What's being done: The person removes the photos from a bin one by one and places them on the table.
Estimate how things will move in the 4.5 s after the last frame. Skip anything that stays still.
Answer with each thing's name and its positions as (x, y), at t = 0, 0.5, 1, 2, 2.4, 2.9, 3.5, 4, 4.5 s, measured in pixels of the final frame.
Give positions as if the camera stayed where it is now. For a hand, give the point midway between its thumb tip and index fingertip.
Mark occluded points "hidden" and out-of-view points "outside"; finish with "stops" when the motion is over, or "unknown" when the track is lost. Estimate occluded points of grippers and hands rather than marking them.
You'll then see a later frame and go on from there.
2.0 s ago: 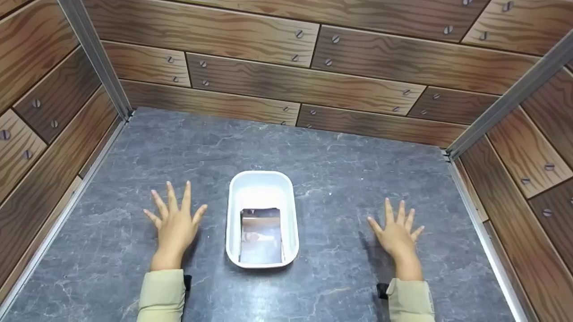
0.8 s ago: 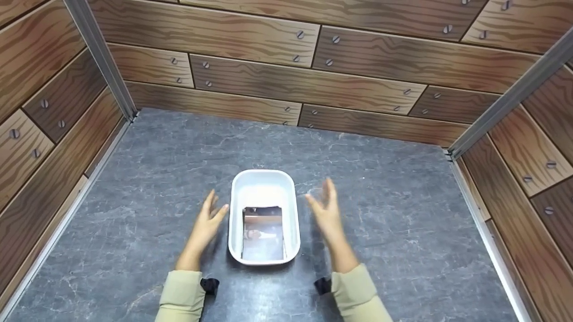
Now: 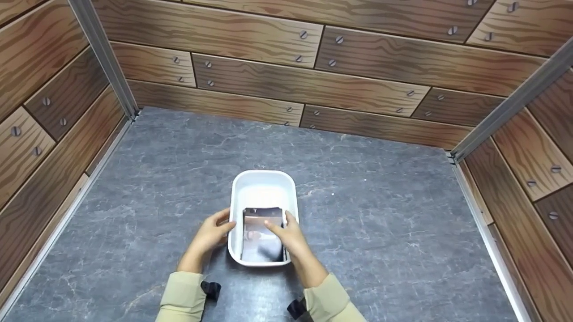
color photo of a man in a suit: (262, 234) (259, 233) (256, 232) (258, 231) (258, 230) (257, 227) (317, 171) (323, 178) (328, 180)
right hand: (286, 218) (281, 225) (279, 224) (280, 221) (280, 220) (281, 220) (337, 177) (342, 184) (346, 185)

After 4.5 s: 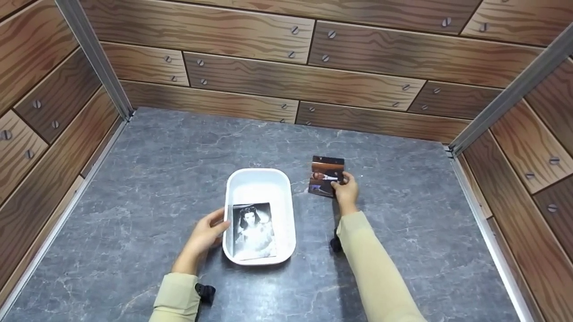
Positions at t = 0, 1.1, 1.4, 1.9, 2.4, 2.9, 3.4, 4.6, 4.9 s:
black-and-white photo of a woman: (253, 230) (253, 230) (253, 230) (253, 230) (254, 230) (253, 230) (254, 228) (285, 187) (332, 171)
right hand: (344, 181) (346, 177) (342, 167) (295, 188) (276, 216) (273, 220) (274, 219) (307, 187) (353, 176)

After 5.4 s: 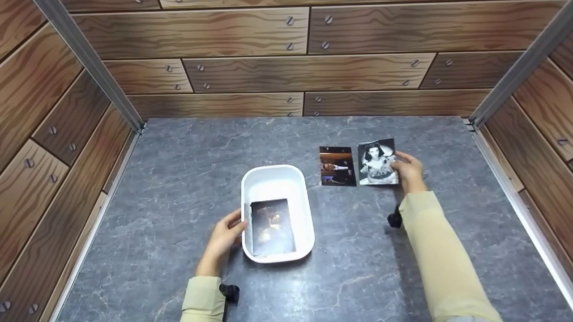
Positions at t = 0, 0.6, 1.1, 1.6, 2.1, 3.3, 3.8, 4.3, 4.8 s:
dark photo with a yellow figure: (273, 226) (273, 226) (273, 226) (273, 226) (273, 226) (271, 227) (272, 224) (270, 219) (278, 199)
right hand: (398, 164) (397, 169) (399, 153) (347, 160) (299, 199) (291, 218) (292, 217) (292, 213) (303, 198)

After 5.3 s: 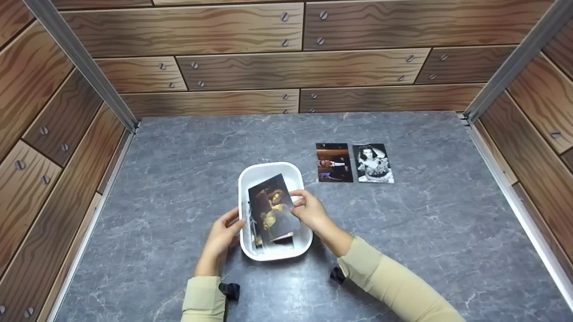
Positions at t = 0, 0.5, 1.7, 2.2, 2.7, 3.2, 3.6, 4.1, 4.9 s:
dark photo with a yellow figure: (273, 208) (272, 204) (403, 146) (416, 165) (412, 165) stops
right hand: (299, 206) (300, 207) (420, 157) (433, 171) (432, 173) (433, 163) (403, 146) (336, 158) (288, 204)

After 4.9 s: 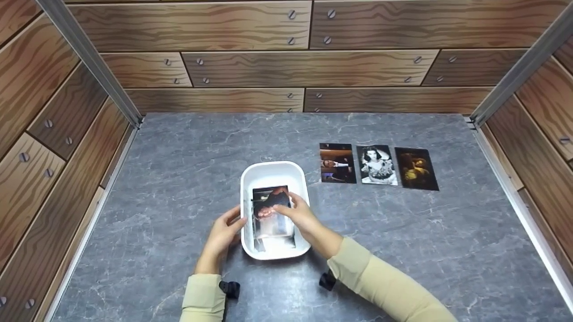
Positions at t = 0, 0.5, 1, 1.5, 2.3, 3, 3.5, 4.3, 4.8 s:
color photo with a reddish figure: (272, 211) (270, 214) (268, 213) (266, 213) (295, 188) (340, 203) (333, 211) stops
right hand: (290, 203) (286, 207) (289, 208) (291, 206) (322, 192) (363, 205) (357, 213) (351, 193) (301, 195)

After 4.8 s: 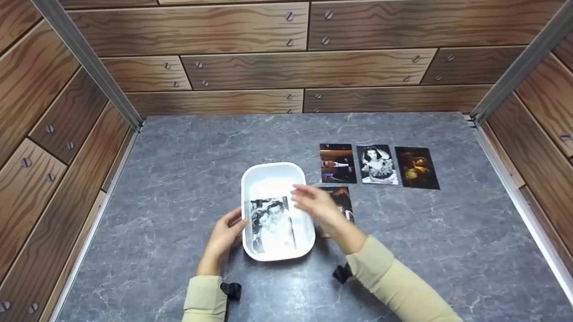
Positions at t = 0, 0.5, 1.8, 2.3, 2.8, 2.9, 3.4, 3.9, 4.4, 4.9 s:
black-and-white photo of a couple: (271, 224) (270, 224) (270, 221) (269, 215) (305, 193) (324, 189) (369, 200) (380, 211) stops
right hand: (302, 196) (290, 214) (291, 214) (293, 207) (331, 188) (348, 187) (390, 199) (399, 210) (402, 210) (390, 184)

